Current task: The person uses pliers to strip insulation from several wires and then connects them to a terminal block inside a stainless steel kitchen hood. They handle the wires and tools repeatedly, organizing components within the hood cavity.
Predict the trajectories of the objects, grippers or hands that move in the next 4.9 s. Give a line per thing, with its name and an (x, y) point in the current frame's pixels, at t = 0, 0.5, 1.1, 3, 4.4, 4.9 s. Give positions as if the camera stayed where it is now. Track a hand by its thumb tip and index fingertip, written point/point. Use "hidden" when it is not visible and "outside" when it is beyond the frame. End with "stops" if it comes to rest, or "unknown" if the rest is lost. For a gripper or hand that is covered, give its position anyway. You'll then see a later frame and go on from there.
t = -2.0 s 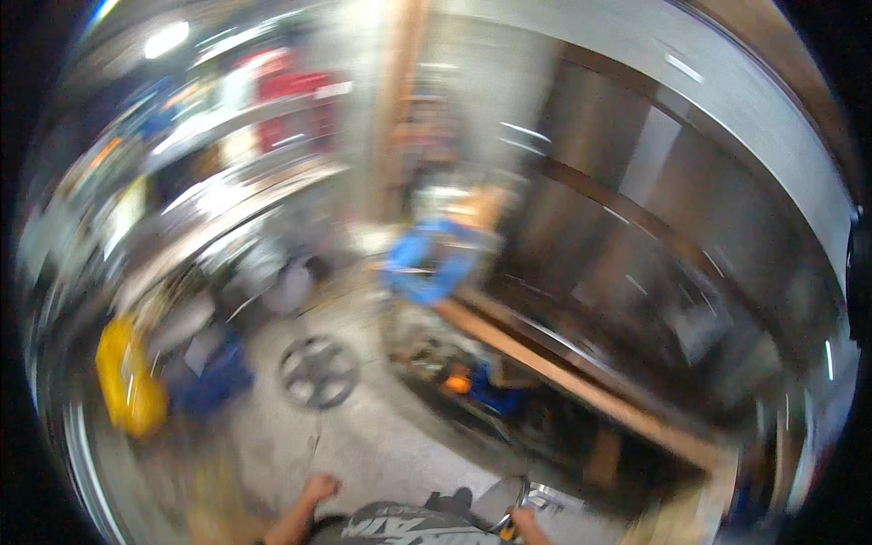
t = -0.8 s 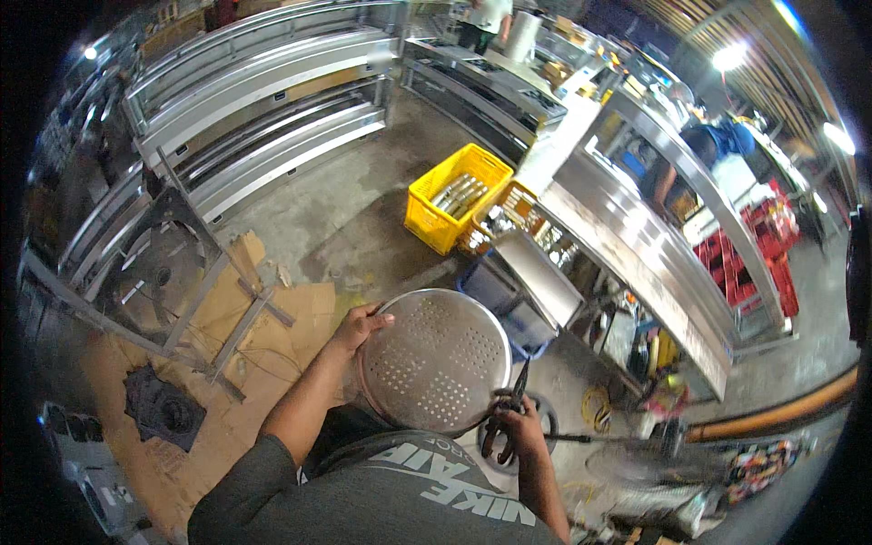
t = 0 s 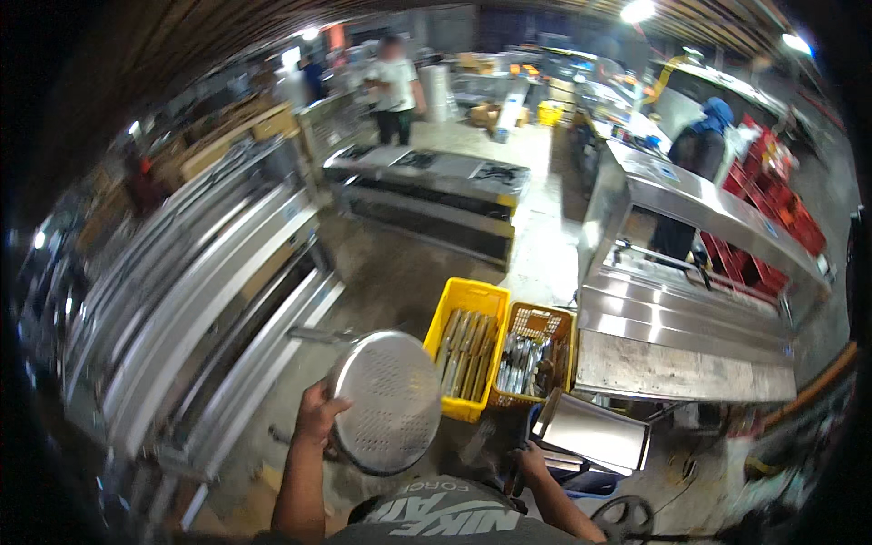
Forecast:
long-nose pliers with orange and black handles: (522, 456) (457, 326) hidden hidden (449, 173) (438, 220)
steel stool with round perforated seat: (383, 402) (346, 225) (391, 147) (407, 70) hidden hidden
small metal clip: hidden hidden hidden hidden (462, 151) (463, 202)
left hand: (349, 402)/(349, 380) (316, 221)/(323, 211) (361, 132)/(365, 135) (412, 103)/(412, 101) (466, 143)/(470, 145) (474, 193)/(478, 199)
right hand: (512, 450)/(511, 443) (446, 330)/(457, 319) (455, 360)/(457, 363) (464, 215)/(473, 221) (435, 177)/(457, 169) (428, 221)/(451, 215)

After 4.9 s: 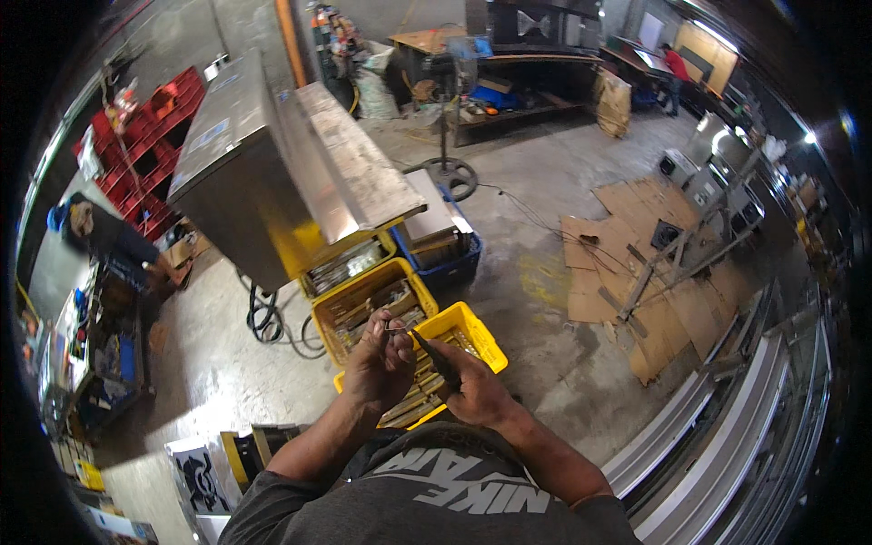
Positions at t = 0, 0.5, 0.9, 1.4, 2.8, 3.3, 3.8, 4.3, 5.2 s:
long-nose pliers with orange and black handles: (441, 364) (589, 284) (622, 228) (609, 145) (574, 64) (559, 69) (532, 51) (523, 44) (518, 28)
small metal clip: (402, 330) (575, 251) (615, 199) (601, 125) (569, 53) (501, 50) hidden hidden hidden
left hand: (374, 325)/(380, 315) (576, 240)/(574, 234) (621, 192)/(614, 189) (600, 120)/(598, 117) (567, 48)/(568, 50) (504, 50)/(500, 50) (470, 49)/(467, 49) (482, 59)/(475, 56) (514, 19)/(514, 19)
right hand: (446, 389)/(428, 343) (588, 305)/(582, 268) (627, 246)/(616, 220) (607, 152)/(602, 139) (570, 67)/(568, 66) (557, 68)/(553, 69) (538, 55)/(528, 52) (531, 47)/(521, 45) (526, 31)/(515, 25)

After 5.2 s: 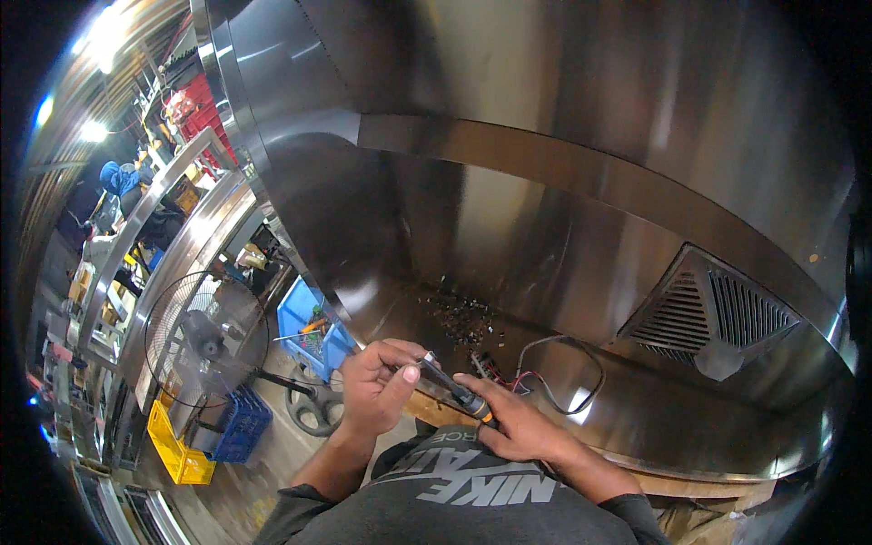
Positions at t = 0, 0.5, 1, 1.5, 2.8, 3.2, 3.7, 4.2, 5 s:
long-nose pliers with orange and black handles: (461, 392) (459, 401) (464, 396) (453, 392) (464, 392) (470, 397) (460, 362) (396, 368) (395, 353)
small metal clip: (425, 358) (426, 362) (428, 358) (426, 350) (424, 358) (433, 362) (404, 330) (348, 351) (288, 309)
left hand: (411, 369)/(411, 365) (411, 374)/(409, 370) (422, 373)/(421, 354) (420, 363)/(422, 347) (421, 372)/(413, 369) (423, 377)/(415, 374) (376, 355)/(381, 350) (309, 376)/(323, 362) (294, 309)/(295, 309)
right hand: (482, 430)/(462, 373) (475, 433)/(451, 382) (462, 423)/(450, 382) (449, 429)/(433, 396) (470, 421)/(458, 380) (468, 425)/(457, 386) (447, 392)/(436, 362) (390, 400)/(376, 372) (392, 389)/(383, 350)

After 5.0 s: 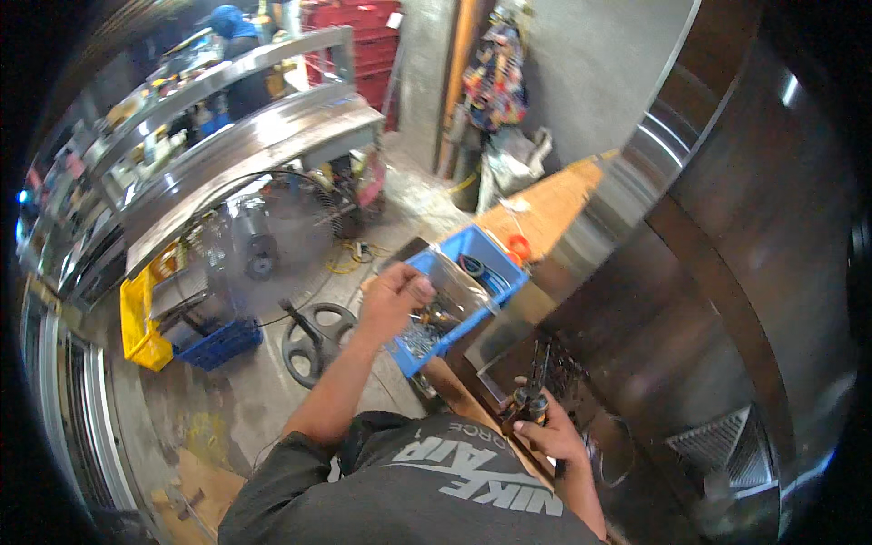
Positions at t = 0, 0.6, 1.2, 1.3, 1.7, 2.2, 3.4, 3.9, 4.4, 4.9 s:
long-nose pliers with orange and black handles: (533, 395) (558, 439) (596, 452) (596, 456) (589, 451) (577, 435) (585, 456) (577, 460) (574, 454) (590, 450)
small metal clip: hidden hidden hidden hidden (517, 386) (598, 394) (595, 419) (586, 429) (590, 423) (596, 407)
left hand: (434, 295)/(430, 294) (421, 312)/(421, 297) (546, 379)/(554, 362) (546, 380)/(554, 362) (521, 381)/(515, 374) (582, 382)/(587, 375) (595, 423)/(594, 417) (603, 447)/(607, 430) (608, 442)/(608, 424) (590, 415)/(585, 409)
right hand: (515, 429)/(517, 385) (544, 455)/(546, 439) (580, 468)/(589, 445) (580, 472)/(589, 448) (578, 466)/(582, 449) (567, 464)/(570, 437) (574, 483)/(580, 442) (567, 485)/(573, 450) (561, 480)/(566, 446) (581, 473)/(587, 434)

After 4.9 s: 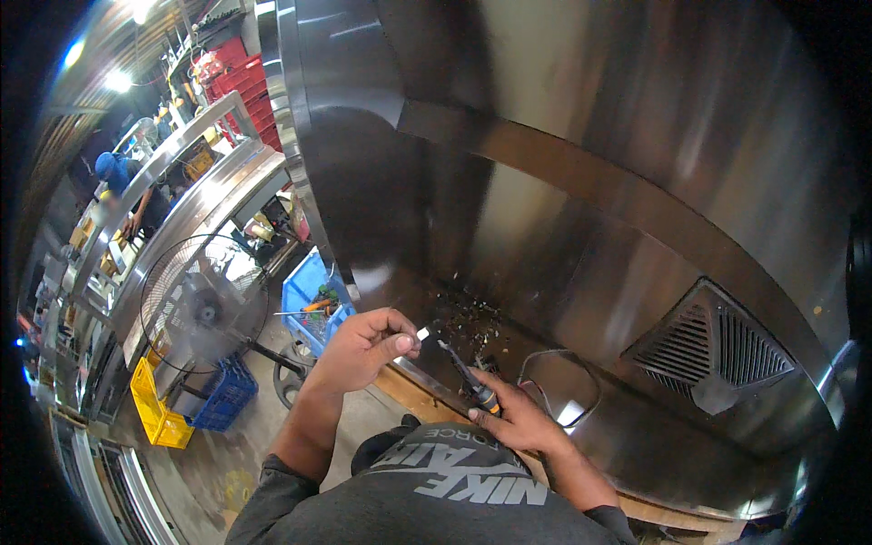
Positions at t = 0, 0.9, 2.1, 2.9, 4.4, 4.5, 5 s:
long-nose pliers with orange and black handles: (476, 387) (465, 389) (452, 382) (510, 377) (427, 366) (424, 364) (423, 358)
small metal clip: hidden hidden hidden hidden (383, 316) (379, 314) (394, 329)
left hand: (410, 343)/(411, 339) (420, 353)/(417, 352) (415, 352)/(415, 329) (425, 350)/(429, 340) (371, 327)/(359, 324) (369, 324)/(357, 321) (387, 338)/(378, 332)
right hand: (471, 414)/(468, 370) (463, 417)/(460, 374) (448, 418)/(439, 387) (493, 395)/(500, 385) (420, 395)/(421, 355) (420, 393)/(418, 351) (414, 389)/(420, 349)

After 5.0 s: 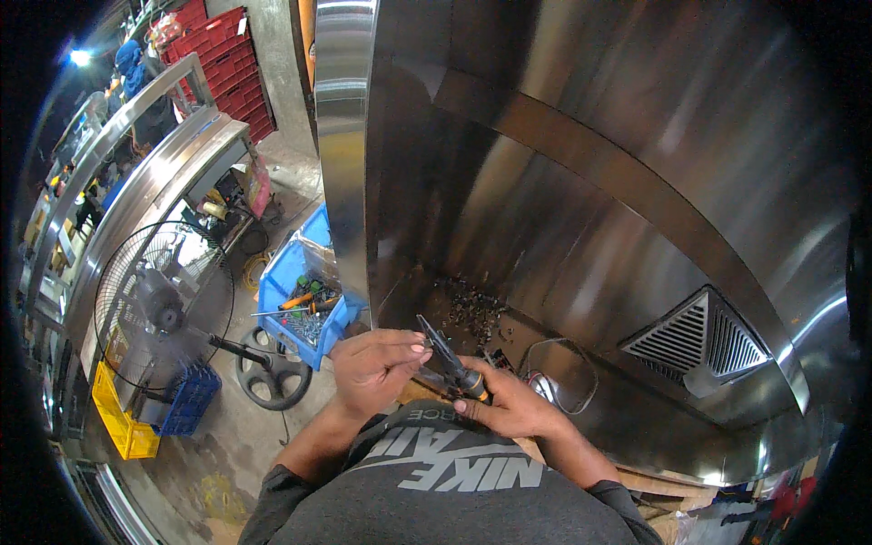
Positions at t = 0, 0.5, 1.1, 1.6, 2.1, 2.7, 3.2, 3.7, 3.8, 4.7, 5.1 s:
long-nose pliers with orange and black handles: (459, 371) (460, 370) (453, 362) (486, 328) (455, 359) (436, 365) (422, 440) (472, 450) (474, 452) (471, 441) (475, 441)
small metal clip: (428, 343) (431, 346) (421, 338) (453, 309) (425, 328) (364, 367) (357, 436) (431, 447) (437, 446) (440, 434) (443, 420)
left hand: (424, 356)/(418, 351) (427, 359)/(418, 356) (423, 350)/(418, 339) (427, 349)/(426, 330) (411, 365)/(417, 330) (349, 370)/(350, 362) (362, 465)/(358, 459) (446, 466)/(433, 453) (448, 465)/(432, 452) (452, 457)/(441, 419) (453, 447)/(452, 415)
right hand: (455, 406)/(451, 360) (456, 407)/(450, 361) (450, 394)/(445, 350) (470, 381)/(456, 360) (455, 391)/(428, 358) (438, 402)/(425, 364) (451, 467)/(419, 433) (487, 474)/(461, 439) (488, 477)/(463, 441) (477, 468)/(463, 431) (482, 476)/(460, 453)

